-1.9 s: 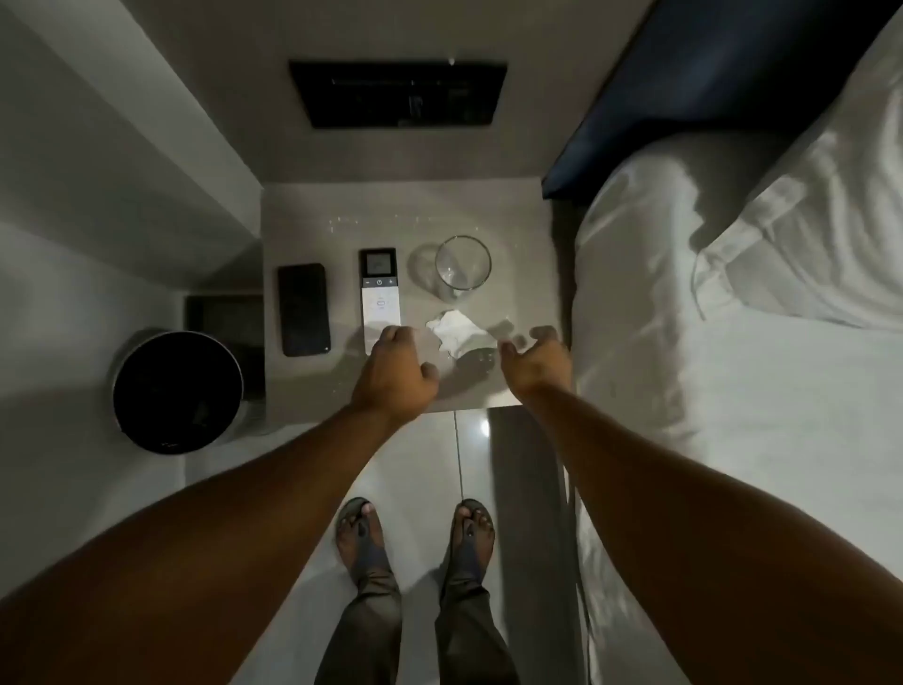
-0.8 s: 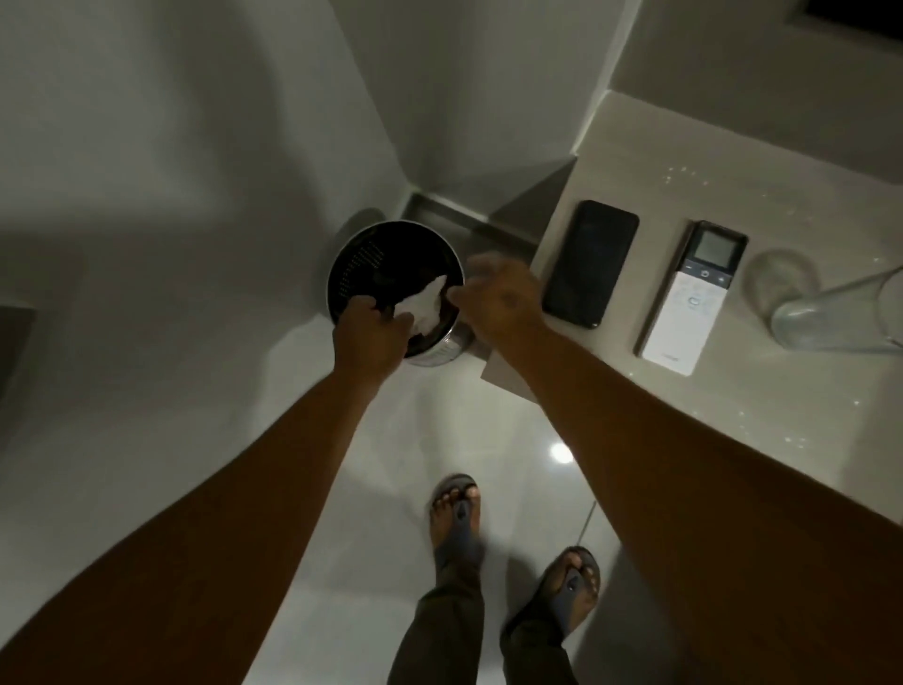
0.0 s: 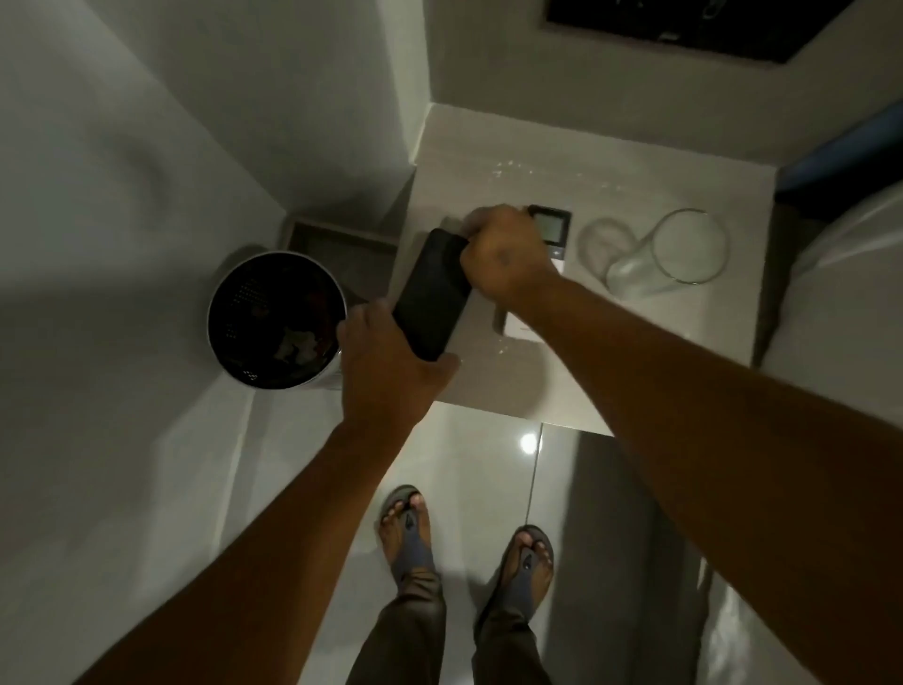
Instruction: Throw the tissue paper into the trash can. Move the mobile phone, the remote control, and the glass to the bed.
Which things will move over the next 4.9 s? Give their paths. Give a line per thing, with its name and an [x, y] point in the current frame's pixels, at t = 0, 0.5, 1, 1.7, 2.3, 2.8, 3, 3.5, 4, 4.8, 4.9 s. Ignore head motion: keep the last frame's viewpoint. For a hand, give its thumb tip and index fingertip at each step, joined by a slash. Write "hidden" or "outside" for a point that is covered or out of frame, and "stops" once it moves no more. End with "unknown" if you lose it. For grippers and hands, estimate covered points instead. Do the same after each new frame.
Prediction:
black mobile phone: [433, 294] outside outside outside outside stops
white remote control with black display: [538, 268] [538, 268] [538, 268] [531, 274] [591, 375] outside outside outside stops
clear drinking glass: [670, 254] [670, 254] [670, 254] [670, 254] [670, 254] [670, 254] [670, 254] [670, 254] [682, 262] outside outside
left hand: [454, 361]/[401, 315] outside outside [557, 338]/[495, 316] [604, 473]/[557, 412] outside outside [609, 341]/[576, 291] [689, 319]/[732, 231] outside outside
right hand: [480, 252]/[469, 246] outside outside [560, 286]/[551, 278] [640, 416]/[623, 398] outside outside [661, 333]/[681, 312] [654, 289]/[685, 277] outside outside

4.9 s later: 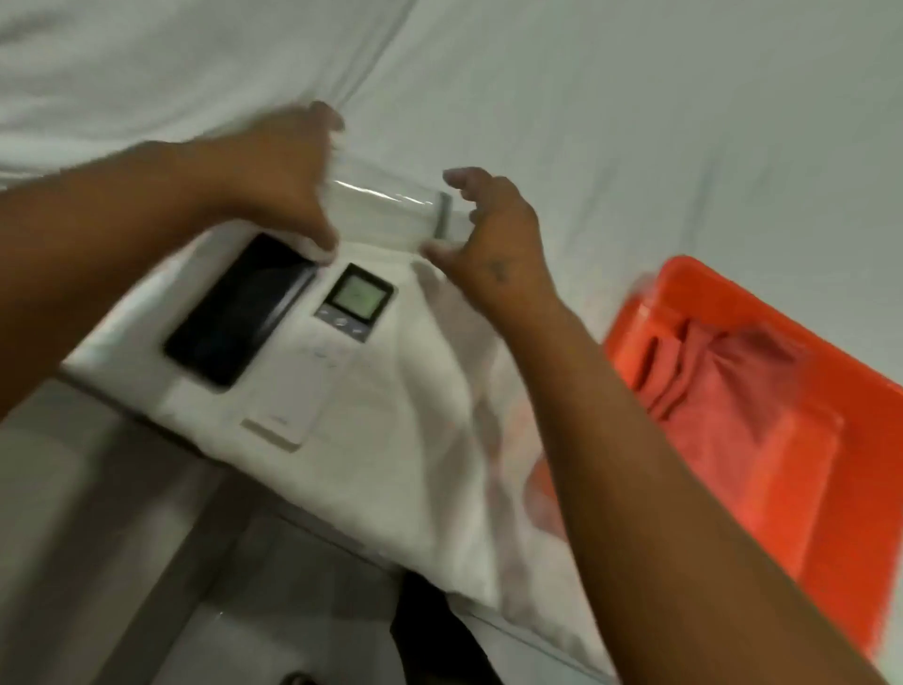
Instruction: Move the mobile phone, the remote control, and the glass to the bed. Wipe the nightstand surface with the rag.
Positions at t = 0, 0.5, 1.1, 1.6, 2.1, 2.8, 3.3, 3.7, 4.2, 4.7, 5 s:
clear drinking glass: [384, 206] [351, 196] [351, 196] hidden hidden hidden hidden hidden hidden hidden hidden
coral red rag: [720, 403] [679, 430] [550, 320] [50, 516] [157, 460] [130, 443] [64, 412] [1, 515] [80, 608] [11, 650] [19, 641]
left hand: [331, 256]/[336, 142] [736, 407]/[722, 373] [498, 331]/[498, 249] outside outside outside outside stops
right hand: [428, 252]/[445, 191] [690, 444]/[730, 469] [526, 436]/[537, 378] [60, 559]/[75, 538] [103, 498]/[111, 431] [64, 497]/[54, 456] outside outside [30, 669]/[5, 648] outside [37, 507]/[17, 464]

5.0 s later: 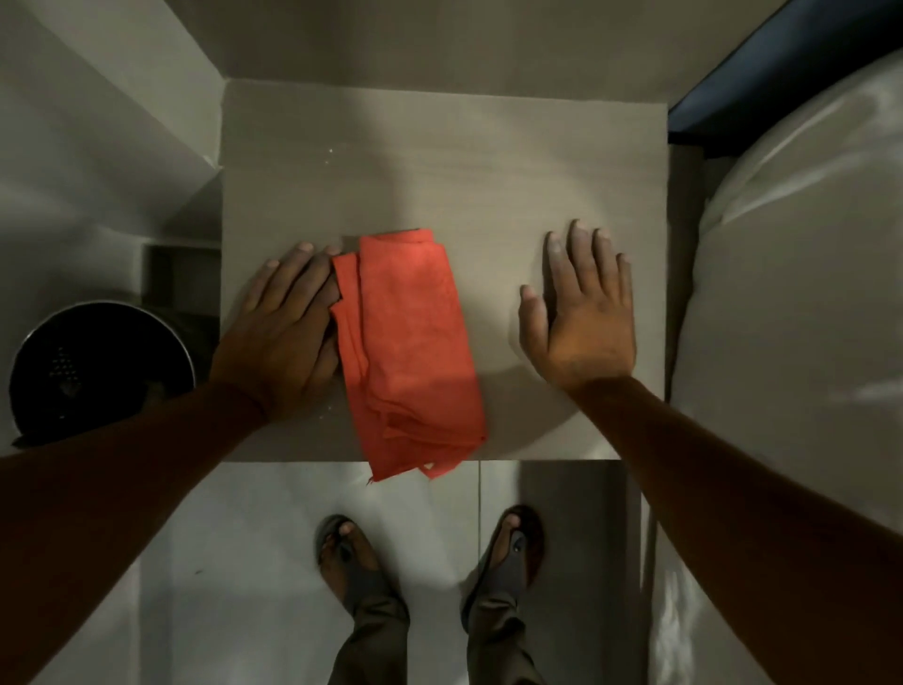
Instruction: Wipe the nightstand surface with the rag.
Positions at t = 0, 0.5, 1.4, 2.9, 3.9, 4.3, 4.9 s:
coral red rag: [409, 353] [405, 347] [294, 313] [415, 250] [424, 348] [565, 213] [526, 273]
left hand: [343, 326]/[335, 263] [467, 352]/[448, 283] [314, 340]/[333, 280] [453, 300]/[467, 244] [323, 290]/[306, 232] stops
right hand: [538, 290]/[564, 239] [538, 285]/[560, 234] [542, 284]/[567, 235] [542, 286]/[568, 235] [528, 266]/[563, 225] [552, 208]/[583, 168] [493, 270]/[512, 216]

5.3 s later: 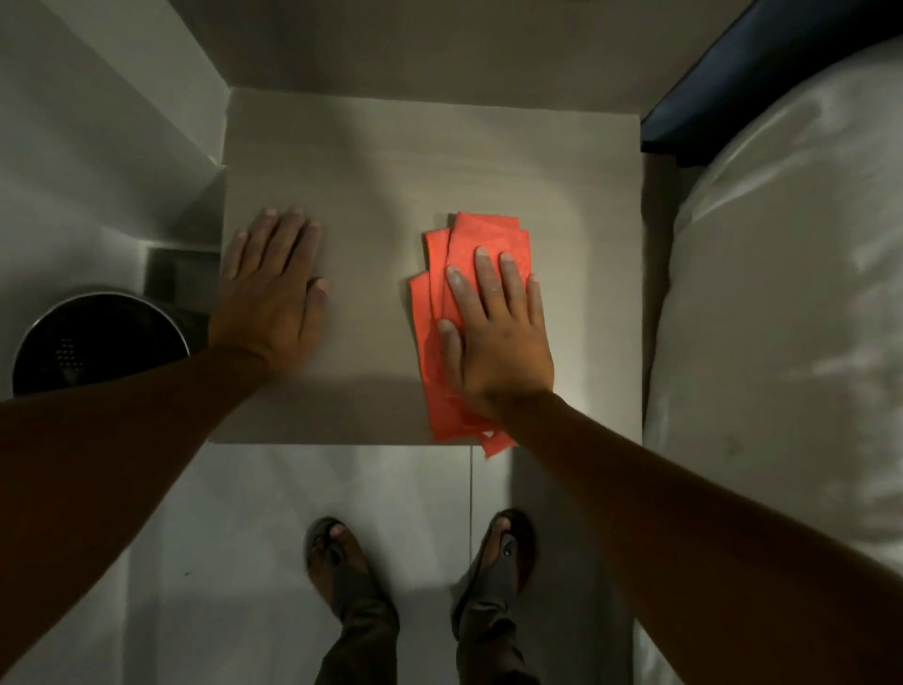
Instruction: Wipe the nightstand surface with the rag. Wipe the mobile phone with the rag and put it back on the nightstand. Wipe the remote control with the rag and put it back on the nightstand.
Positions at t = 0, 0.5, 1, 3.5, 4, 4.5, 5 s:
black mobile phone: hidden outside outside [336, 283] [283, 251] [298, 246] [293, 254]
coral red rag: [473, 329] [468, 309] [468, 309] [376, 393] [520, 341] [519, 348] [567, 371]
left hand: [320, 279]/[306, 226] [717, 422]/[674, 325] outside [306, 273]/[372, 291] [336, 282]/[274, 251] [336, 282]/[272, 270] [546, 351]/[468, 271]
right hand: [444, 320]/[457, 273] outside outside [373, 400]/[350, 344] [463, 344]/[499, 303] [447, 346]/[500, 299] [743, 317]/[783, 267]

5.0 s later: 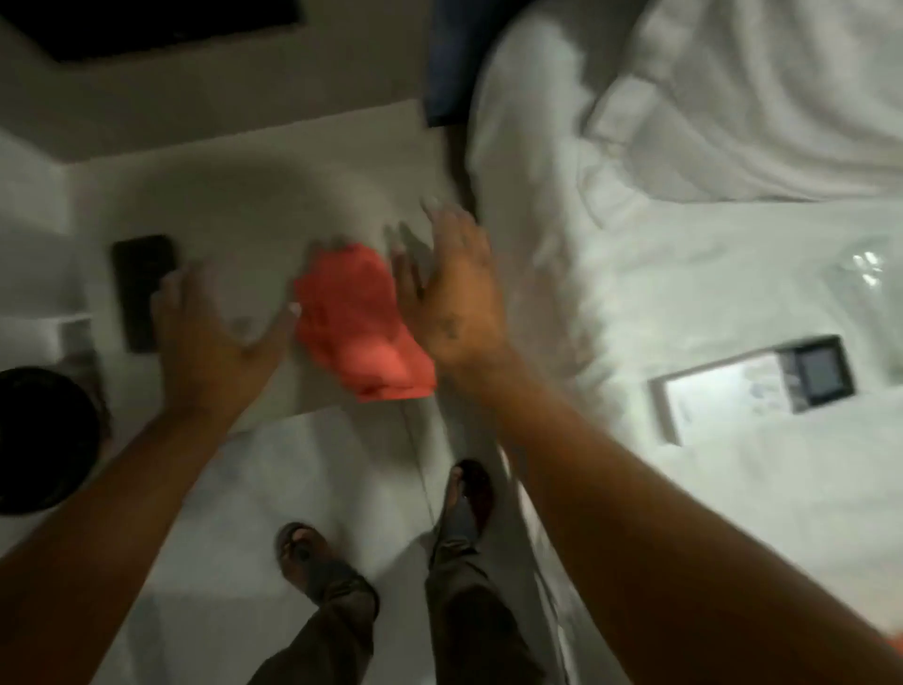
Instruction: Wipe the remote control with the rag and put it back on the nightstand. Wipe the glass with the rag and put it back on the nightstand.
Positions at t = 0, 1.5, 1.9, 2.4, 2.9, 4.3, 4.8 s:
white remote control with black display: [755, 390] [230, 311] [249, 347] [245, 318] [235, 280] [237, 295] [237, 295]
clear drinking glass: [869, 304] hidden hidden hidden hidden [867, 286] [309, 300]
coral red rag: [361, 325] [259, 352] [244, 320] [313, 314] [354, 339] [364, 338] [364, 338]
left hand: [325, 313]/[255, 270] [215, 325]/[257, 328] [224, 328]/[256, 309] [220, 293]/[269, 306] [270, 289]/[244, 299] outside/[872, 247] [265, 270]/[319, 269]
right hand: [432, 246]/[459, 202] [239, 294]/[234, 285] [192, 252]/[192, 251] [275, 238]/[274, 231] [329, 275]/[333, 257] [861, 323]/outside [379, 316]/[390, 287]

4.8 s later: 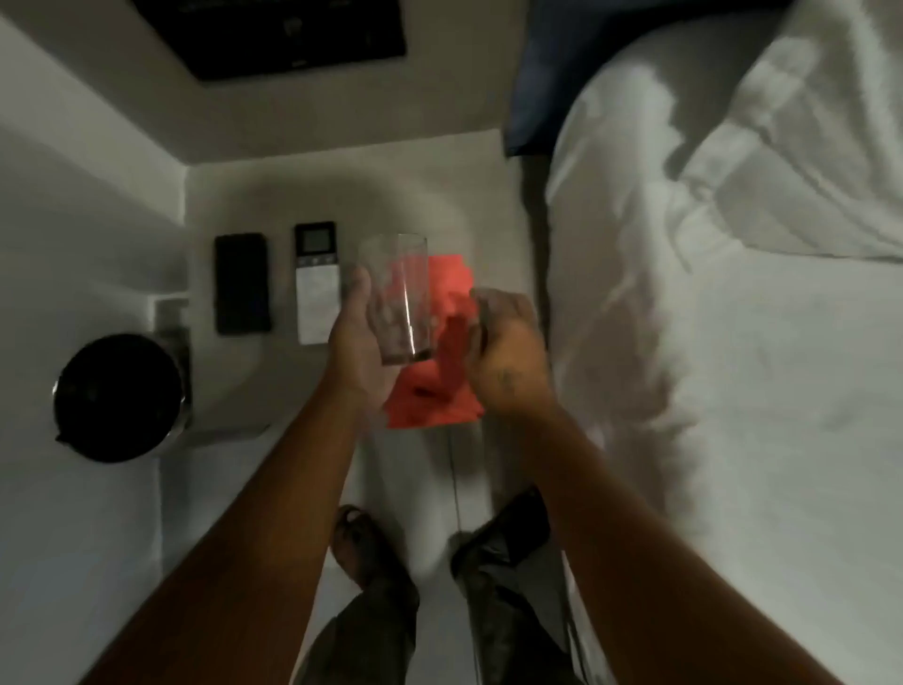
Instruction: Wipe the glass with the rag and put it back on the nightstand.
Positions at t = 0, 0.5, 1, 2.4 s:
clear drinking glass: [398, 299] [353, 314] [381, 295] [383, 229]
coral red rag: [437, 346] [382, 301] [432, 300] [505, 307]
left hand: [367, 265]/[413, 271] [327, 286]/[358, 293] [419, 246]/[425, 289] [409, 290]/[385, 278]
right hand: [463, 324]/[476, 297] [372, 282]/[373, 268] [440, 279]/[421, 277] [528, 279]/[519, 281]

